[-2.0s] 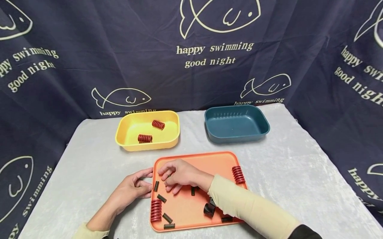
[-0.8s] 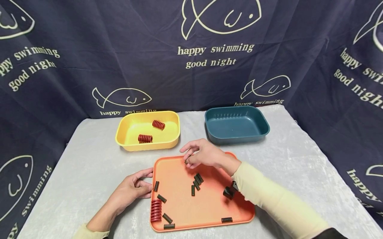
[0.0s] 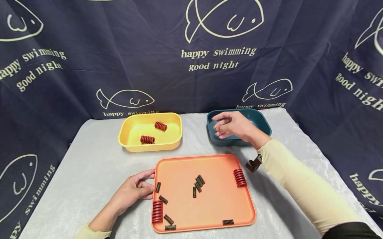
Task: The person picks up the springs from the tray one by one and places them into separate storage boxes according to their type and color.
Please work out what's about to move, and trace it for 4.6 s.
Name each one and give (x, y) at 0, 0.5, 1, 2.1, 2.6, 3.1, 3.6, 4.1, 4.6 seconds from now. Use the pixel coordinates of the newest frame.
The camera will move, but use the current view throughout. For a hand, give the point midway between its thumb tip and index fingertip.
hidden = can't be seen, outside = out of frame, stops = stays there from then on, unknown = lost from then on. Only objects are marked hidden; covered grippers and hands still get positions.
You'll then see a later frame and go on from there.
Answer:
small dark green spring: (217, 132) (229, 127) (227, 130) hidden hidden hidden hidden hidden hidden
right hand: (219, 125) (232, 121) (231, 126) (227, 123) (212, 139) (206, 159) (206, 173) (205, 179) (205, 181)

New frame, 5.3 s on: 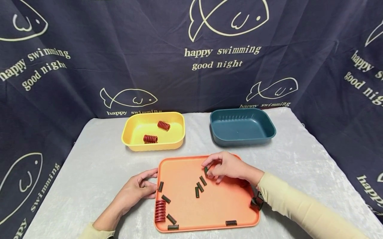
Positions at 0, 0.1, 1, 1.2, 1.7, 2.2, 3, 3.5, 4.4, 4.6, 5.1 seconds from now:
small dark green spring: (207, 171) (208, 167) (222, 134) (226, 129) (232, 123) (235, 128) (229, 128) stops
small dark green spring: (203, 181) (203, 181) (203, 181) (203, 181) (203, 181) (203, 181) (203, 181) (203, 181) (203, 181) (203, 181) (228, 158)
right hand: (209, 172) (210, 168) (226, 133) (230, 128) (236, 121) (238, 126) (239, 126) (240, 124) (243, 151) (241, 155) (239, 157)

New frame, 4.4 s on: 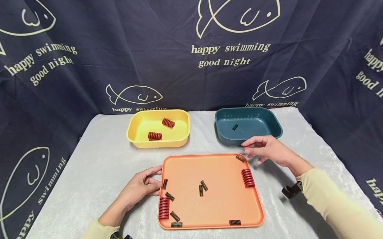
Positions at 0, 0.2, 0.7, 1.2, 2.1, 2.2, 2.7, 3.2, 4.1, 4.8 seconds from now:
small dark green spring: (240, 158) (240, 158) (240, 158) (237, 160) (235, 156) (235, 154) (239, 138) (244, 122) (253, 131) (253, 131)
right hand: (249, 150) (247, 155) (245, 157) (240, 160) (239, 156) (239, 155) (242, 140) (247, 121) (255, 129) (239, 114)

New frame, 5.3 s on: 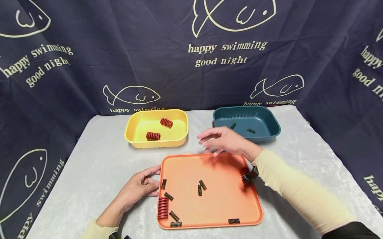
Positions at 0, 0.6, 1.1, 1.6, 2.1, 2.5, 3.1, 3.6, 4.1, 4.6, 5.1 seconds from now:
small dark green spring: (163, 184) (163, 184) (163, 184) (164, 184) (164, 186) (165, 189) (172, 182) (186, 161) (202, 145) (221, 131) (237, 126)
right hand: (204, 142) (177, 173) (168, 179) (166, 182) (167, 185) (168, 187) (176, 179) (190, 158) (206, 142) (226, 128) (241, 122)

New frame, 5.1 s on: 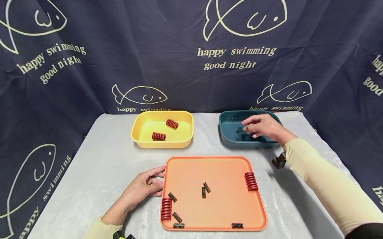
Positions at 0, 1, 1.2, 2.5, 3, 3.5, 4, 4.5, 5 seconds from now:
small dark green spring: (243, 130) (244, 136) (245, 138) hidden hidden hidden hidden hidden hidden
small dark green spring: (206, 187) (206, 187) (206, 187) (206, 187) (206, 187) (206, 186) (207, 181) (213, 172) (223, 159)
right hand: (248, 126) (250, 130) (249, 126) (216, 174) (210, 187) (209, 190) (210, 185) (218, 175) (229, 159)

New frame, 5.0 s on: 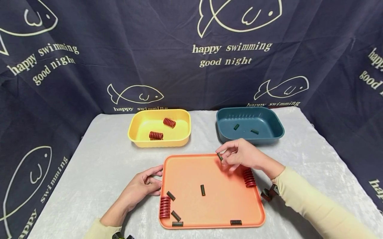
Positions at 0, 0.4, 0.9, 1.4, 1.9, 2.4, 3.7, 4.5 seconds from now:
small dark green spring: (220, 157) (231, 138) (239, 128) (247, 127) (252, 127) (251, 127) hidden (247, 126)
right hand: (226, 157) (235, 138) (243, 128) (251, 126) (256, 126) (255, 126) (237, 127) (213, 165)

